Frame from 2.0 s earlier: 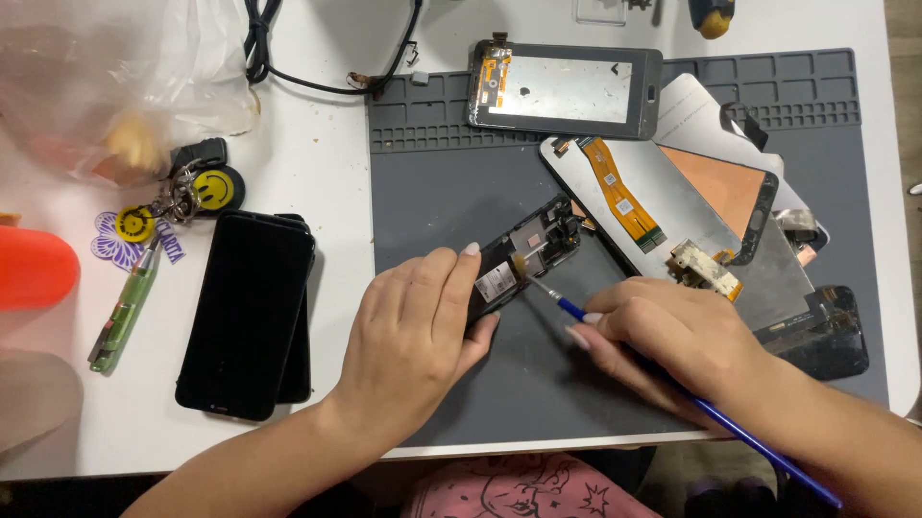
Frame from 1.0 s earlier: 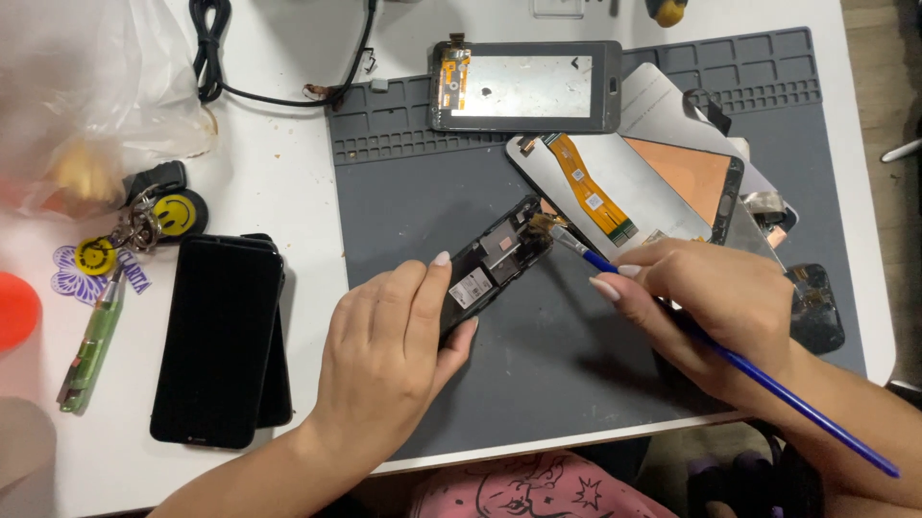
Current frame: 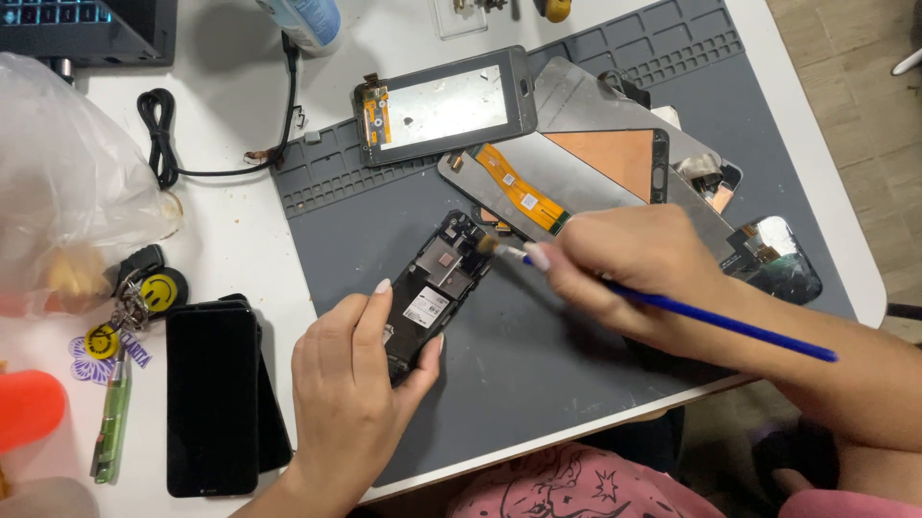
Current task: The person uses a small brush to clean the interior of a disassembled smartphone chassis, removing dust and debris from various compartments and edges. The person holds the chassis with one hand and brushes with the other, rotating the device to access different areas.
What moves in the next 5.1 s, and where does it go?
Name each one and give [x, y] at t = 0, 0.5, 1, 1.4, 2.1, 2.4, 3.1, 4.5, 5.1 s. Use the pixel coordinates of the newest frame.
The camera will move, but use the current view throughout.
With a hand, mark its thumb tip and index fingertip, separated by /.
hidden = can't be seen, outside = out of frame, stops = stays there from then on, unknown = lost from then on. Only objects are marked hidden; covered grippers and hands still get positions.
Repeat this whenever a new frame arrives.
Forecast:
small blue-handled paintbrush: [658, 301] [636, 319] [634, 316] [640, 301] [659, 291] [626, 301] [596, 339] [656, 306] [592, 352]
left hand: [432, 330]/[381, 290] [431, 330]/[378, 289] [429, 332]/[378, 291] [432, 330]/[378, 289] [429, 329]/[378, 288] [431, 331]/[378, 289] [432, 331]/[380, 286] [389, 327]/[401, 314] [370, 308]/[384, 306]
right hand: [540, 259]/[605, 278] [524, 289]/[581, 298] [524, 282]/[584, 294] [532, 271]/[589, 286] [544, 259]/[583, 285] [524, 273]/[545, 288] [495, 336]/[537, 326] [554, 280]/[576, 287] [499, 334]/[522, 338]

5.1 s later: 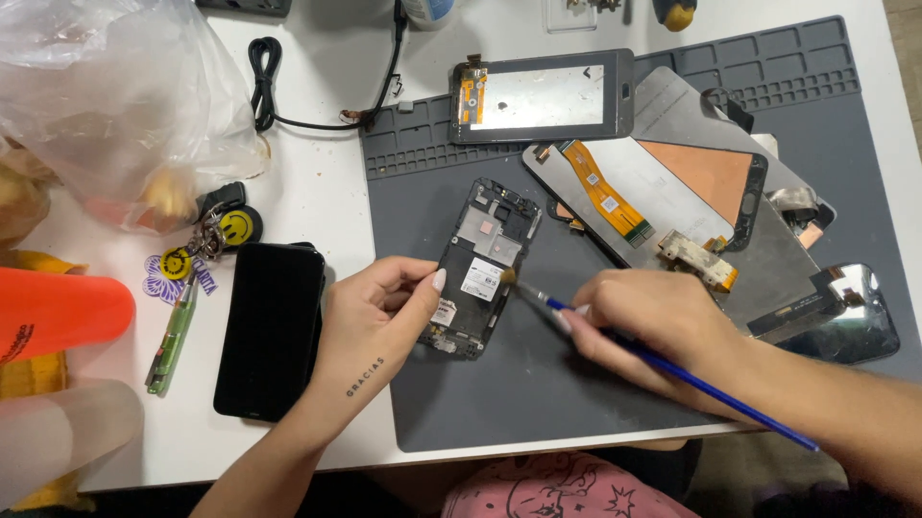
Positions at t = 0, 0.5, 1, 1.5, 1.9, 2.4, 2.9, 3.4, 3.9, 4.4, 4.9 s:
black disassembled smartphone chassis: [483, 269] [483, 272] [489, 277] [477, 280] [479, 285] [487, 283] [489, 238] [507, 255] [510, 258] [507, 251] [507, 262]
small blue-handled paintbrush: [661, 363] [636, 412] [661, 360] [644, 403] [673, 385] [671, 389] [665, 370] [658, 384] [655, 395] [682, 391] [660, 412]
left hand: [436, 281]/[448, 282] [440, 279]/[451, 284] [447, 288]/[455, 296] [445, 307]/[444, 310] [447, 314]/[446, 315] [452, 322]/[452, 320] [457, 301]/[458, 286] [475, 311]/[478, 294] [467, 305]/[471, 295] [467, 306]/[473, 302] [467, 309]/[466, 311]
right hand: [567, 328]/[588, 336] [543, 385]/[571, 384] [566, 325]/[587, 333] [538, 377]/[569, 380] [573, 327]/[612, 346] [564, 334]/[585, 344] [585, 302]/[602, 314] [564, 343]/[605, 342] [551, 361]/[584, 356] [576, 349]/[618, 349] [553, 360]/[599, 367]

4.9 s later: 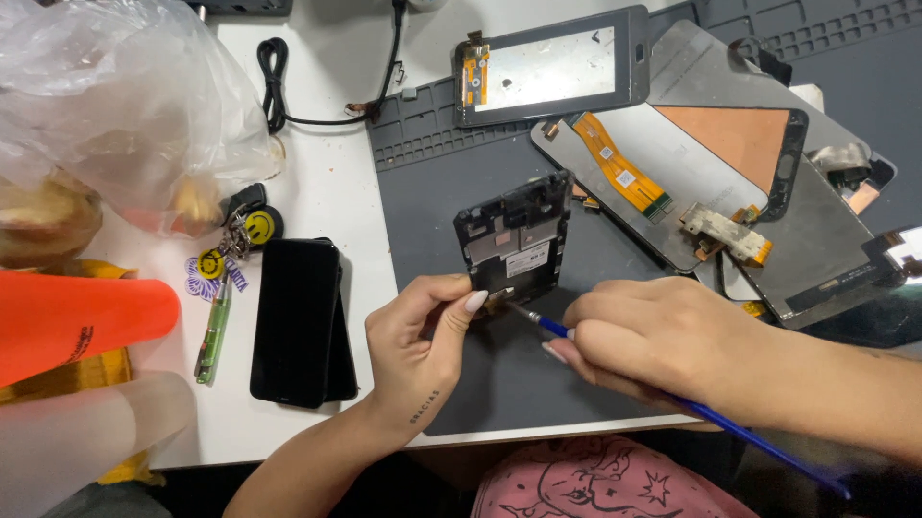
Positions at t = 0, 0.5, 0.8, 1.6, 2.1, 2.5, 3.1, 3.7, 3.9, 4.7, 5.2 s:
black disassembled smartphone chassis: [514, 246] [507, 236] [492, 232] [499, 234] [495, 230] [498, 233] [506, 239] [505, 241] [516, 264] [479, 311] [473, 296]
small blue-handled paintbrush: [674, 397] [675, 389] [685, 388] [685, 379] [693, 370] [709, 375] [712, 398] [650, 288] [597, 310] [744, 317] [690, 366]
left hand: [476, 295]/[475, 298] [479, 303]/[474, 306] [470, 296]/[469, 300] [468, 290]/[470, 292] [467, 287]/[467, 285] [472, 292]/[471, 293] [478, 302]/[479, 299] [488, 311]/[483, 313] [525, 342]/[499, 337] [488, 372]/[485, 255] [483, 351]/[479, 244]
right hand: [560, 345]/[610, 351] [588, 328]/[657, 348] [574, 345]/[617, 345] [576, 332]/[628, 333] [585, 312]/[626, 317] [590, 320]/[626, 314] [584, 354]/[637, 359] [566, 347]/[584, 245] [541, 372]/[555, 270] [697, 297]/[593, 252] [609, 365]/[632, 365]

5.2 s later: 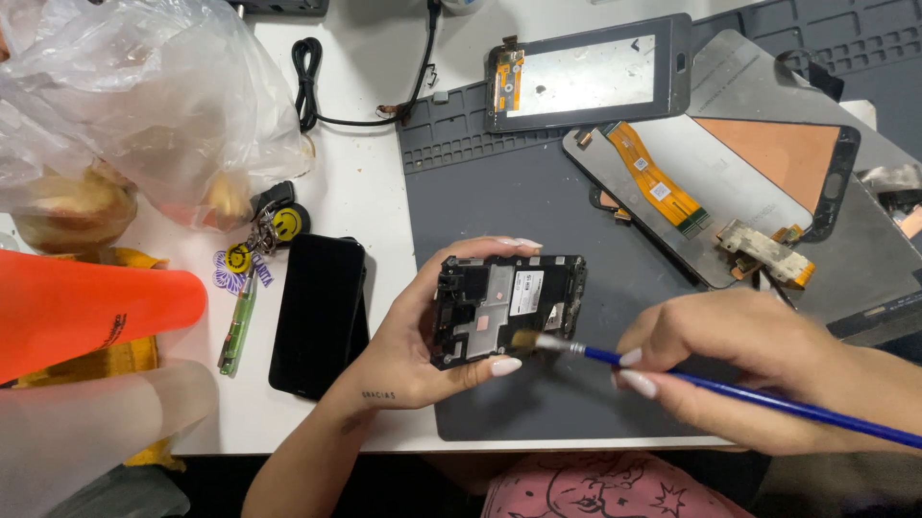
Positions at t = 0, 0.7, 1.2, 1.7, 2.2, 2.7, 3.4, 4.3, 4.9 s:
black disassembled smartphone chassis: [504, 307] [515, 314] [518, 328] [520, 335] [521, 334] [523, 332] [514, 306] [502, 309] [500, 315]
small blue-handled paintbrush: [728, 390] [740, 387] [735, 389] [747, 399] [736, 397] [744, 400] [733, 398] [735, 380] [736, 367]
left hand: [513, 362]/[512, 253] [523, 365]/[517, 259] [532, 386]/[525, 284] [530, 391]/[532, 299] [530, 390]/[535, 300] [531, 384]/[536, 295] [524, 357]/[519, 254] [516, 358]/[514, 257] [515, 364]/[513, 258]
right hand: [642, 384]/[665, 384] [657, 384]/[667, 393] [659, 384]/[654, 391] [666, 386]/[653, 391] [668, 393]/[663, 404] [669, 397]/[649, 401] [638, 378]/[630, 375] [637, 350]/[651, 355] [648, 331]/[668, 344]

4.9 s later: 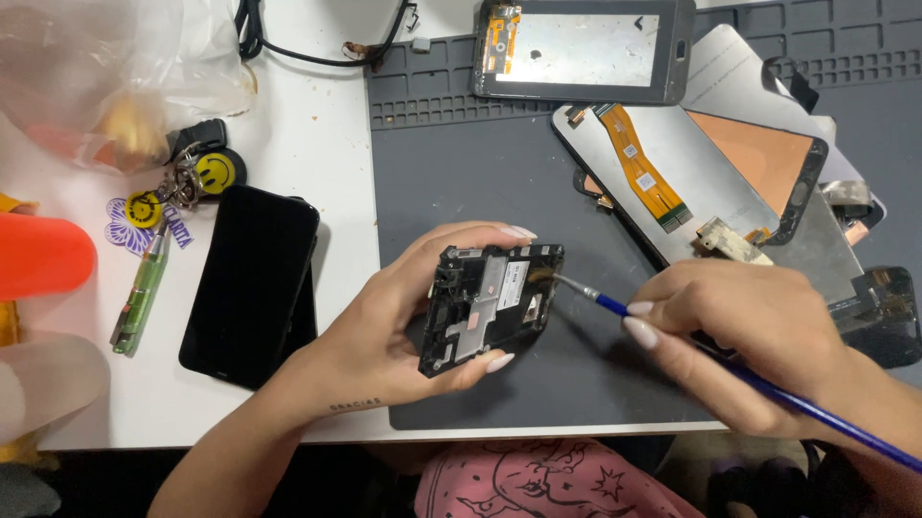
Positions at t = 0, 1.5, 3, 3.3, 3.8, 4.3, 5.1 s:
black disassembled smartphone chassis: [490, 304] [512, 326] [503, 356] [502, 359] [495, 366] [498, 362] [495, 349]
small blue-handled paintbrush: [730, 368] [745, 416] [717, 411] [711, 414] [717, 421] [715, 425] [740, 417]
left hand: [503, 358]/[510, 240] [524, 384]/[531, 279] [515, 401]/[531, 307] [491, 390]/[535, 314] [494, 392]/[525, 313] [494, 384]/[521, 310] [509, 398]/[520, 291]
right hand: [642, 328]/[659, 341] [639, 369]/[676, 379] [643, 375]/[676, 391] [638, 396]/[646, 402] [640, 395]/[657, 393] [646, 382]/[667, 390] [624, 372]/[639, 379]

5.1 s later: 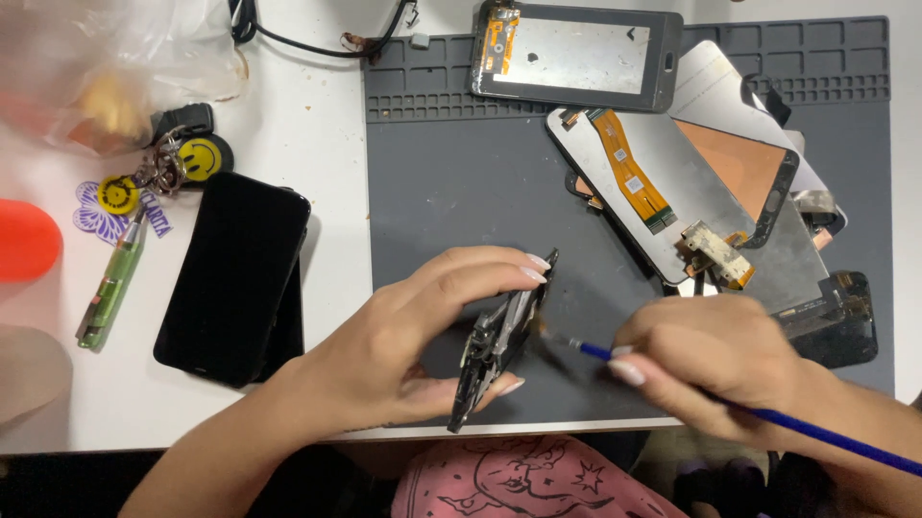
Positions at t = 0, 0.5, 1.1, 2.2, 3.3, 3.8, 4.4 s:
black disassembled smartphone chassis: [503, 338] [512, 332] [509, 326] stops
small blue-handled paintbrush: [735, 404] [757, 384] [774, 406] [744, 326] [765, 340] [742, 373] [763, 378]
left hand: [515, 387]/[530, 280] [534, 392]/[526, 271] [538, 382]/[516, 263] [528, 371]/[510, 258] stops
right hand: [624, 362]/[637, 370] [657, 327]/[647, 342] [640, 322]/[695, 348] [655, 265]/[695, 294] [646, 271]/[692, 307] [633, 292]/[684, 317] [638, 297]/[687, 325]

